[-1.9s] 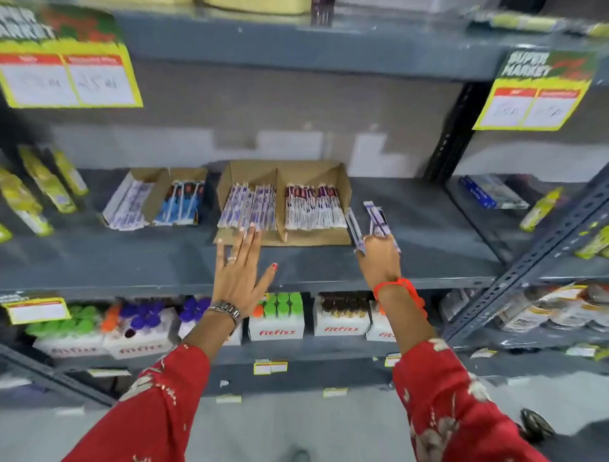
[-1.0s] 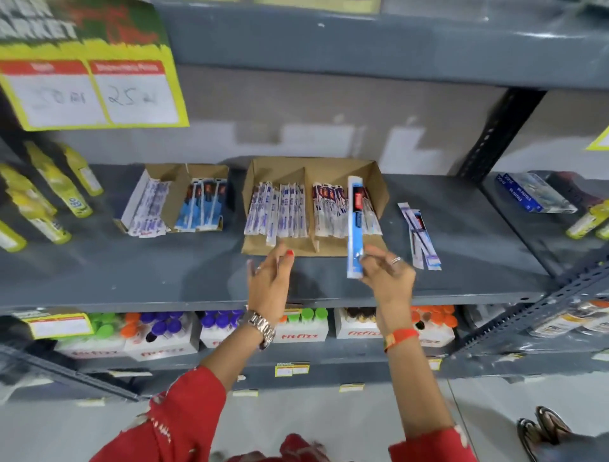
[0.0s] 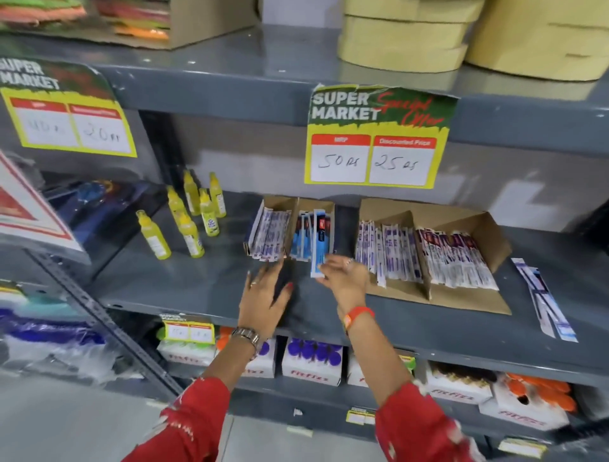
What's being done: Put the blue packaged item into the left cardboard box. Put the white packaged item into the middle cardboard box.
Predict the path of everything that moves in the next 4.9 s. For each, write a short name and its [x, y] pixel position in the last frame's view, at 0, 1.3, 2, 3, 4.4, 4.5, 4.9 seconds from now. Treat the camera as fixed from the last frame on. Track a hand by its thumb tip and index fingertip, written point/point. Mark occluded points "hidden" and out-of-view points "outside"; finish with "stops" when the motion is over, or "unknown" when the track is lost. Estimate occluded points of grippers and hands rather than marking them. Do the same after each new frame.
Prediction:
white toothbrush pack: [544, 299] [540, 291] [552, 291] [562, 278] [340, 241] [323, 234] [274, 228]
left hand: [287, 281]/[281, 257] [414, 344]/[397, 304] [415, 343]/[392, 307] [414, 313]/[414, 290] [300, 246]/[308, 238] [272, 250]/[278, 239] [250, 295]/[242, 268]
right hand: [321, 271]/[319, 263] [558, 318]/[555, 320] [570, 318]/[571, 330] [589, 316]/[587, 312] [348, 277]/[346, 270] [329, 266]/[328, 259] [270, 242]/[262, 234]

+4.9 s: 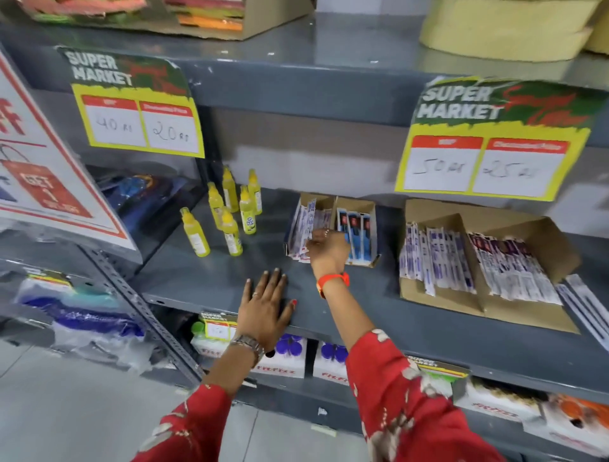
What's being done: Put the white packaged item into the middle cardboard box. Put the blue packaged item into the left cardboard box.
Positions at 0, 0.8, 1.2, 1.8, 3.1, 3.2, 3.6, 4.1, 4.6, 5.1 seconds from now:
blue toothbrush pack: [584, 316] [584, 316] [581, 313] [599, 321] [454, 264] [448, 257] [381, 244] [355, 230] [356, 237] [356, 237]
white toothbrush pack with purple-red top: [592, 305] [592, 305] [592, 305] [592, 305] [592, 305] [592, 305] [592, 305] [592, 305] [592, 305] outside
left hand: [291, 298]/[282, 269] [363, 309]/[352, 277] [455, 349]/[434, 313] [456, 351]/[433, 315] [475, 257]/[487, 240] [467, 251]/[471, 232] [362, 273]/[349, 250] [332, 307]/[321, 276] [336, 305]/[326, 275] [466, 345]/[452, 305]
right hand: [312, 244]/[305, 235] [441, 292]/[432, 280] outside outside [474, 309]/[475, 293] [464, 303]/[463, 289] [394, 275]/[391, 267] [355, 247]/[354, 244] [404, 267]/[399, 263] outside

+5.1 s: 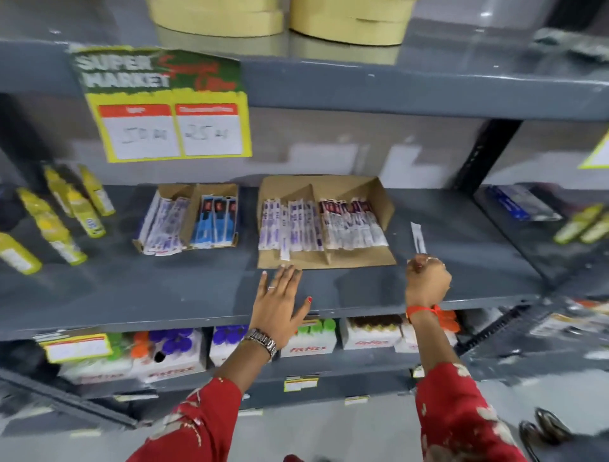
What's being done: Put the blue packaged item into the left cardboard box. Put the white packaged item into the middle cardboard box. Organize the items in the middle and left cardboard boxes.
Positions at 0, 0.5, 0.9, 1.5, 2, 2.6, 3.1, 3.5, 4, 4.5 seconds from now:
white toothbrush pack with purple-red top: [420, 245] [422, 242] [375, 235] [338, 208] [361, 223] stops
left hand: [309, 295]/[297, 264] [320, 302]/[306, 270] [343, 259]/[337, 241] [316, 183]/[344, 184] [317, 292]/[306, 260] [317, 295]/[307, 261] [316, 294]/[307, 262] [316, 294]/[307, 263] [313, 293]/[305, 261] [274, 295]/[264, 263]
right hand: [415, 265]/[412, 267] [430, 261]/[429, 263] [381, 262]/[377, 254] [345, 234]/[342, 230] [364, 231]/[364, 231] [364, 234]/[360, 235] [351, 234]/[357, 229] [343, 233]/[358, 220] [346, 226]/[362, 213] [287, 256]/[275, 237]

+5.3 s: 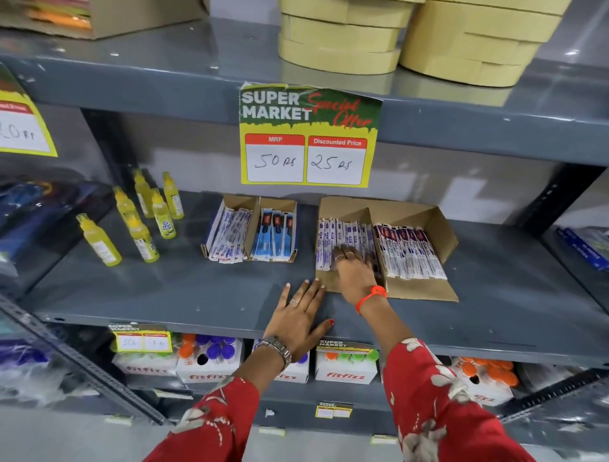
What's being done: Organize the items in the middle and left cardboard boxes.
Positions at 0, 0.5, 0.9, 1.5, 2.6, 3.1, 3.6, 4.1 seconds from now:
left hand: [330, 317]/[323, 281] [239, 285]/[225, 257] [233, 282]/[208, 253] [233, 283]/[215, 255] [205, 288]/[185, 259] [206, 292]/[190, 263] stops
right hand: [346, 270]/[336, 246] [276, 255]/[273, 234] [246, 253]/[259, 237] [233, 255]/[257, 232] [217, 240]/[239, 216] unknown

